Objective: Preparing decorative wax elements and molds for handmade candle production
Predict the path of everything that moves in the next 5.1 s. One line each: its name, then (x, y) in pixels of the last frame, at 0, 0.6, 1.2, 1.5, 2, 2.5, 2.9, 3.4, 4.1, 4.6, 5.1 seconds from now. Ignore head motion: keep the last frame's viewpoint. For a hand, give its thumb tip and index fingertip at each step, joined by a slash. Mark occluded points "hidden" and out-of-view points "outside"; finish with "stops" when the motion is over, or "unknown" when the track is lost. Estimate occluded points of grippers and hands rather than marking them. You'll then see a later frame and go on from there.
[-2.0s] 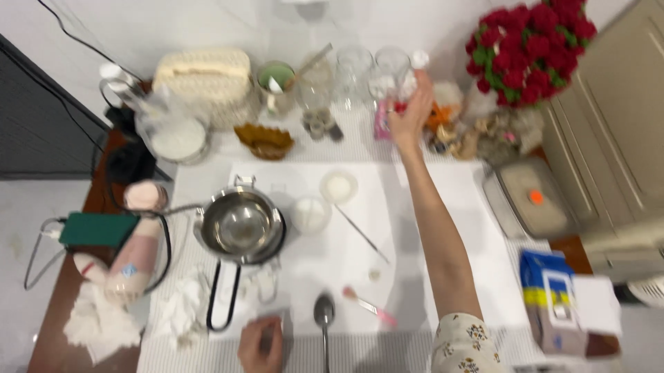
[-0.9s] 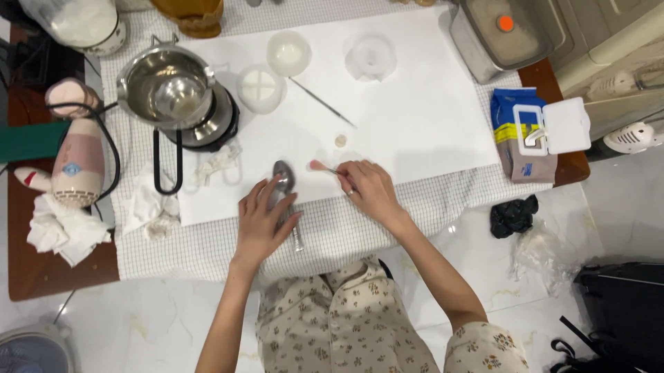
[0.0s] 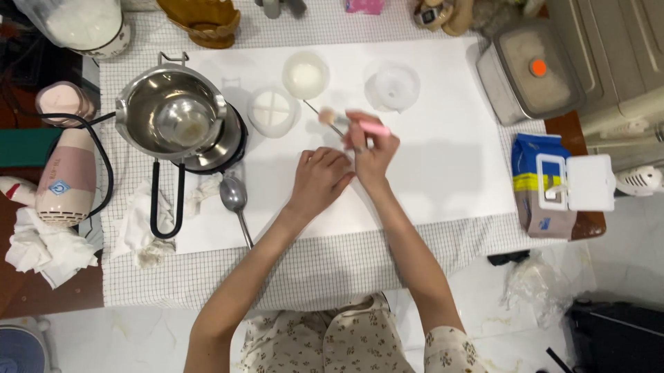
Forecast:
pink-handled brush: (355, 123) (394, 128) (335, 172) (339, 164) (340, 162) (338, 159) (339, 157) (340, 161) (347, 162) (344, 162) (351, 157)
small white wax figure: (336, 167) (304, 152) (301, 151) (305, 151) stops
left hand: (351, 178)/(346, 164) (293, 144)/(301, 138) (292, 141)/(301, 140) (295, 143)/(304, 141) (293, 143)/(301, 139) (293, 144)/(305, 137) (299, 147)/(310, 140) (300, 146)/(309, 136) (313, 152)/(312, 139) (308, 151)/(306, 138) (312, 155)/(308, 137)
right hand: (349, 121)/(347, 115) (385, 120)/(391, 124) (312, 163)/(318, 165) (317, 153)/(321, 156) (320, 151)/(322, 155) (320, 149)/(318, 150) (322, 144)/(316, 143) (317, 153)/(316, 148) (317, 151)/(324, 144) (317, 153)/(323, 147) (319, 154)/(326, 149)

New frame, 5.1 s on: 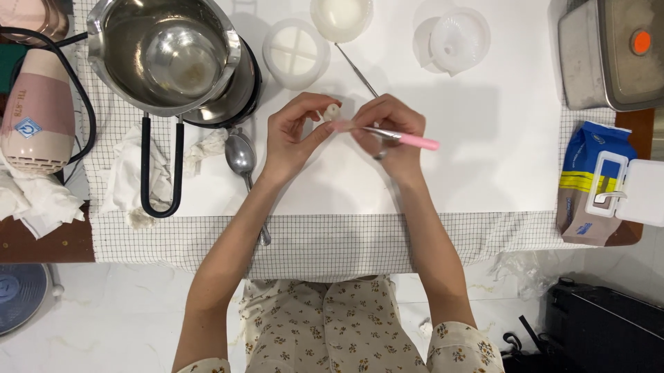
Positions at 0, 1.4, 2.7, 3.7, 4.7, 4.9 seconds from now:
pink-handled brush: (386, 134) (372, 148) (376, 157) (385, 134) (388, 145) (393, 132)
small white wax figure: (330, 112) (335, 115) hidden (336, 120) (335, 125) (338, 129)
left hand: (339, 125)/(337, 102) (324, 113)/(342, 103) (326, 116)/(347, 125) (342, 125)/(348, 108) (346, 130)/(350, 114) (346, 133)/(349, 120)
right hand: (348, 126)/(358, 121) (338, 131)/(345, 127) (340, 139)/(345, 134) (353, 110)/(358, 106) (350, 120)/(355, 115) (360, 102)/(365, 98)

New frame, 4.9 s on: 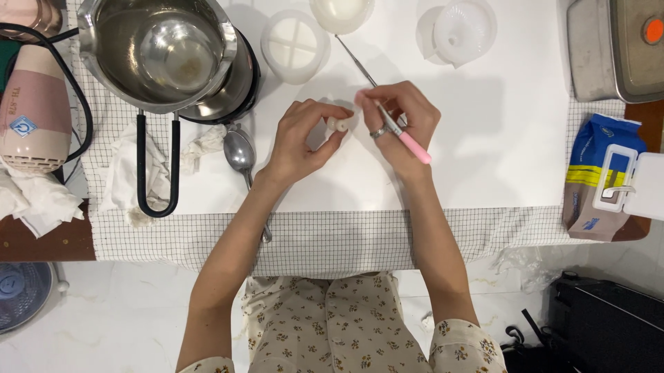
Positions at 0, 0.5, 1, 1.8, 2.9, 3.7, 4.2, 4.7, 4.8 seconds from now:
pink-handled brush: (394, 127) (349, 118) (324, 108) stops
small white wax figure: (337, 124) (334, 122) (346, 121) (347, 135) stops
translucent ribbed round mold: (464, 30) (464, 30) (460, 29) (445, 40) (457, 47) (458, 46) (452, 43) stops
left hand: (346, 129)/(348, 115) (342, 122)/(346, 118) (347, 128)/(349, 117) (341, 153)/(321, 99) (310, 181)/(288, 113) (307, 199)/(292, 122) (305, 197)/(294, 112) (306, 193)/(296, 114) (307, 189)/(294, 108)
right hand: (360, 97)/(365, 93) (367, 105)/(348, 96) (440, 76)/(449, 41) (441, 66)/(439, 59) (448, 78)/(444, 64) (447, 80)/(443, 64) (441, 72)/(440, 62) stops

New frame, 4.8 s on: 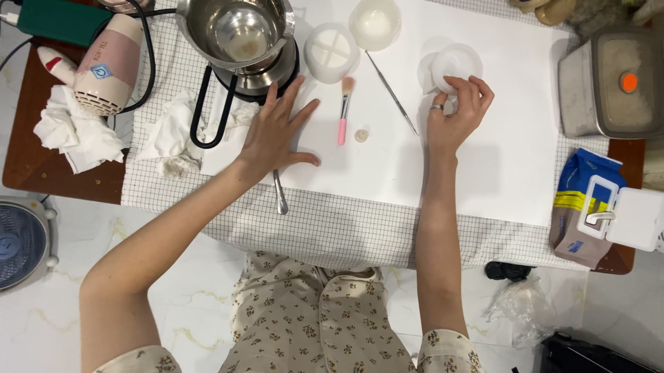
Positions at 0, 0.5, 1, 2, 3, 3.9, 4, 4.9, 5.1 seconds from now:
pink-handled brush: (343, 111) (343, 111) (343, 111) (410, 89) (400, 105) (404, 101) (406, 104) (395, 127) (403, 123)
small white wax figure: (361, 135) (361, 135) (355, 122) (340, 92) (352, 105) stops
left hand: (320, 175)/(321, 103) (350, 149)/(349, 130) (367, 139)/(362, 121) (346, 91)/(349, 74) (358, 115)/(359, 94) (357, 110)/(359, 95) (358, 110)/(360, 94) (359, 112)/(363, 97) (356, 110)/(359, 88)
right hand: (445, 95)/(445, 81) (459, 133)/(449, 153) (459, 127)/(454, 139) (393, 88)/(415, 82) (386, 97)/(399, 99) (396, 92)/(387, 96) (398, 92)/(392, 96) (374, 107)/(377, 108) (379, 105)/(383, 103)

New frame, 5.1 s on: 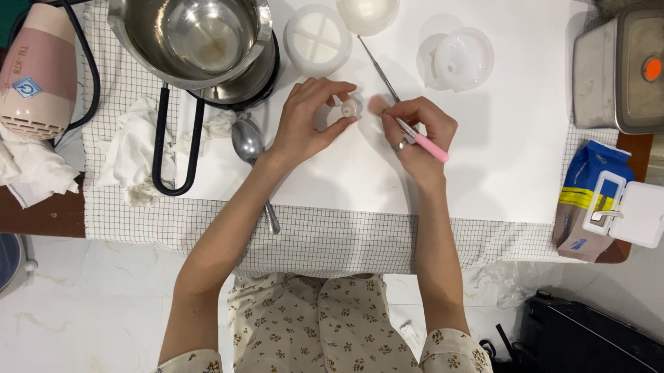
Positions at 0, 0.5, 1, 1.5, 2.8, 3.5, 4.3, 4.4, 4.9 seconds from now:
pink-handled brush: (409, 132) (395, 139) (391, 141) (396, 145) (399, 148) (395, 144) (395, 146) (397, 149) (402, 146)
left hand: (354, 117)/(358, 94) (351, 116)/(361, 104) (350, 118)/(362, 105) (354, 116)/(365, 105) (360, 127)/(366, 110) (360, 124)/(366, 107) (360, 125)/(365, 109) stops
right hand: (382, 113)/(387, 111) (370, 126)/(376, 122) (363, 128)/(370, 124) (362, 126)/(370, 119) (364, 126)/(371, 123) (360, 124)/(371, 119) (361, 128)/(368, 123) (360, 131)/(367, 126) (365, 127)/(372, 122)

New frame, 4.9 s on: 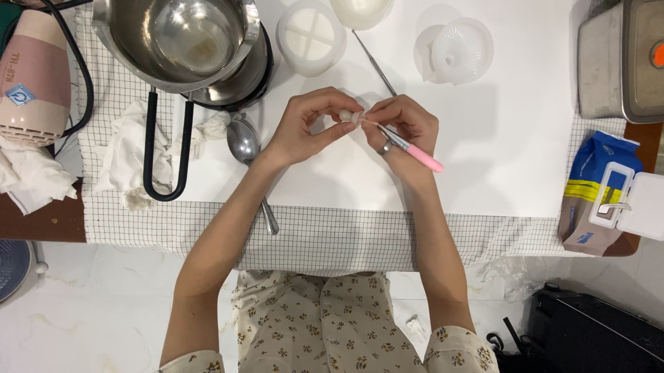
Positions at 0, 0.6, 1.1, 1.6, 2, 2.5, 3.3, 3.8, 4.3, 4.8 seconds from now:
pink-handled brush: (399, 142) (398, 143) (398, 143) (401, 148) (407, 140) (401, 144) (401, 141) (380, 149) (403, 140) (380, 147)
left hand: (358, 125)/(361, 110) (357, 127)/(361, 112) (359, 127)/(364, 110) (355, 124)/(361, 104) (353, 117)/(364, 106) (357, 125)/(363, 103) (358, 132)/(358, 100) (355, 122)/(360, 95) (357, 130)/(361, 101) (354, 124)/(359, 96)
right hand: (361, 124)/(368, 119) (360, 123)/(369, 119) (366, 119)/(375, 115) (363, 121)/(371, 122) (366, 114)/(374, 113) (364, 118)/(372, 117) (364, 114)/(374, 108) (345, 132)/(353, 125) (366, 118)/(382, 113) (346, 131)/(358, 124)

